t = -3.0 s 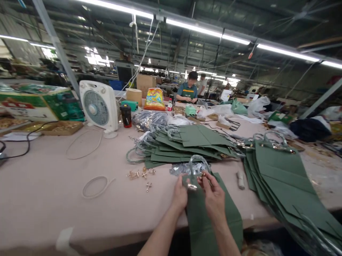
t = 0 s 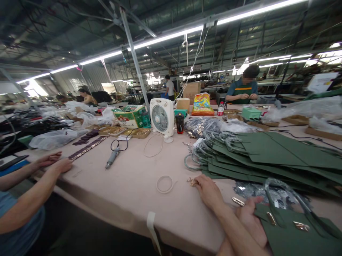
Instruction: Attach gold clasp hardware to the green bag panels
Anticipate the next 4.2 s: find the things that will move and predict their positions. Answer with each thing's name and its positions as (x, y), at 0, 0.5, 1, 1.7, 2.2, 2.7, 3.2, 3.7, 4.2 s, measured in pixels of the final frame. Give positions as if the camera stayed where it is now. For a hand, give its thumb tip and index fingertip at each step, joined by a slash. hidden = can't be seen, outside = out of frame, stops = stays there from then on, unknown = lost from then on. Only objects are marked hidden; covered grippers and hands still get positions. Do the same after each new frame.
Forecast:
gold clasp fitting: (192, 182) (196, 184) (228, 197) (300, 227) (302, 229) (300, 220) (298, 212) (299, 213) (292, 211)
right hand: (198, 185)/(194, 183) (198, 185)/(197, 185) (257, 211)/(247, 202) (305, 226)/(293, 220) (303, 230)/(294, 224) (296, 225)/(287, 221) (301, 215)/(292, 210) (302, 218)/(296, 213) (296, 216)/(291, 212)

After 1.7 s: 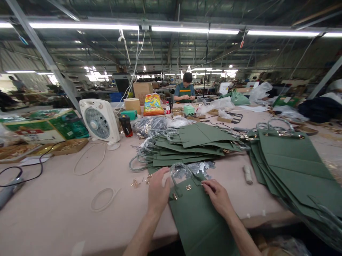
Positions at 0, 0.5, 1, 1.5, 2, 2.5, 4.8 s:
green bag panel with handle and beige backing: (202, 224) (205, 226) (206, 226) (204, 227) (205, 227) (204, 225) (218, 228)
gold clasp fitting: (203, 186) (205, 187) (204, 181) (204, 176) (204, 177) (201, 177) hidden
left hand: (171, 178)/(172, 171) (198, 179)/(200, 180) (209, 175)/(209, 173) (192, 178)/(189, 180) (197, 174)/(194, 180) (196, 175)/(194, 179) (170, 183)/(192, 187)
right hand: (204, 184)/(201, 183) (205, 187)/(203, 185) (201, 186)/(198, 185) (204, 177)/(203, 176) (205, 179)/(204, 177) (202, 180)/(202, 178) (233, 197)/(222, 177)

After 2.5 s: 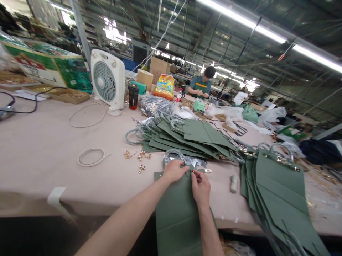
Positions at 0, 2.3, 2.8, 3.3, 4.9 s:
green bag panel with handle and beige backing: (181, 212) (198, 220) (204, 220) (195, 219) (196, 215)
left hand: (188, 167)/(184, 170) (166, 165)/(184, 176) (184, 188)/(182, 175) (174, 187)/(177, 173) (198, 191)/(196, 177)
right hand: (193, 173)/(193, 171) (223, 198)/(215, 177) (223, 199)/(221, 179) (214, 196)/(213, 183) unknown

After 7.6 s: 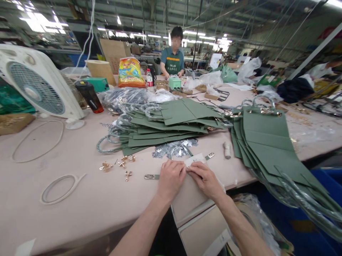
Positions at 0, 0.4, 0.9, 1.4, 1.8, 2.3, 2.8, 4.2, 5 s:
left hand: (185, 169)/(187, 169) (184, 171)/(187, 168) (191, 179)/(187, 164) (197, 176)/(198, 165) (203, 168)/(199, 162) (202, 166)/(198, 163) (201, 168)/(198, 165) (203, 170)/(197, 161) (203, 166)/(201, 163)
right hand: (192, 173)/(186, 172) (197, 169)/(195, 161) (212, 166)/(211, 160) (208, 168)/(205, 165) (208, 167)/(204, 165) (207, 167)/(204, 167) (195, 147)/(193, 145) (204, 157)/(203, 156) (205, 161)/(204, 161)

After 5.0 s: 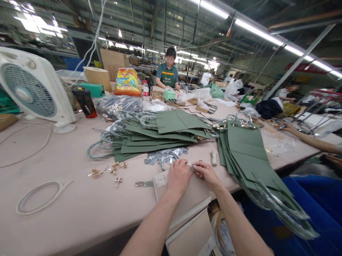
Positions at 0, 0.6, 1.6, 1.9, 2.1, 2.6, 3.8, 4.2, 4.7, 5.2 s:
green bag panel with handle and beige backing: (184, 208) (184, 205) (185, 205) (185, 205) (186, 206) (183, 205) (182, 203) (183, 204) (182, 209) (179, 223)
small silver backing plate: (192, 169) (192, 168) (189, 168) (190, 169) (190, 168) (186, 170) (185, 169) (186, 168) (185, 170) (183, 173)
small silver backing plate: hidden hidden hidden hidden hidden hidden hidden hidden (187, 149) (164, 183)
left hand: (192, 172)/(190, 170) (191, 172)/(191, 170) (192, 173)/(189, 168) (191, 176)/(190, 166) (183, 181)/(183, 168) (176, 185)/(176, 174) (175, 185)/(175, 174) (176, 184)/(176, 174) (175, 186)/(172, 172) (159, 196)/(158, 184)
right hand: (194, 167)/(193, 168) (194, 167)/(194, 167) (189, 168)/(190, 167) (193, 166)/(193, 168) (197, 164)/(196, 169) (202, 160)/(199, 161) (183, 152)/(182, 149) (184, 150)/(184, 151) (188, 149)/(188, 150) (167, 188)/(166, 188)

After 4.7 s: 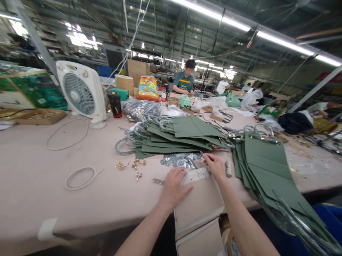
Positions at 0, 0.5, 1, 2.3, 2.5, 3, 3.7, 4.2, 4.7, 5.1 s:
green bag panel with handle and beige backing: (197, 212) (194, 223) (195, 222) (196, 221) (196, 221) (197, 222) (193, 221) (193, 219) (197, 218) (197, 220)
small silver backing plate: (203, 155) (181, 184) (176, 187) (179, 190) (179, 190) (178, 190) (174, 185) stops
left hand: (190, 188)/(188, 175) (175, 195)/(176, 184) (176, 192)/(177, 182) (177, 188)/(178, 184) (177, 187)/(178, 184) (177, 190)/(178, 180) (175, 190)/(178, 181) stops
right hand: (204, 155)/(203, 156) (184, 189)/(183, 188) (181, 188)/(176, 182) (185, 195)/(183, 198) (185, 196)/(183, 198) (182, 196)/(179, 199) (179, 182)/(176, 181) (178, 182)/(175, 180) (179, 182)/(175, 181) (178, 185)/(177, 185)

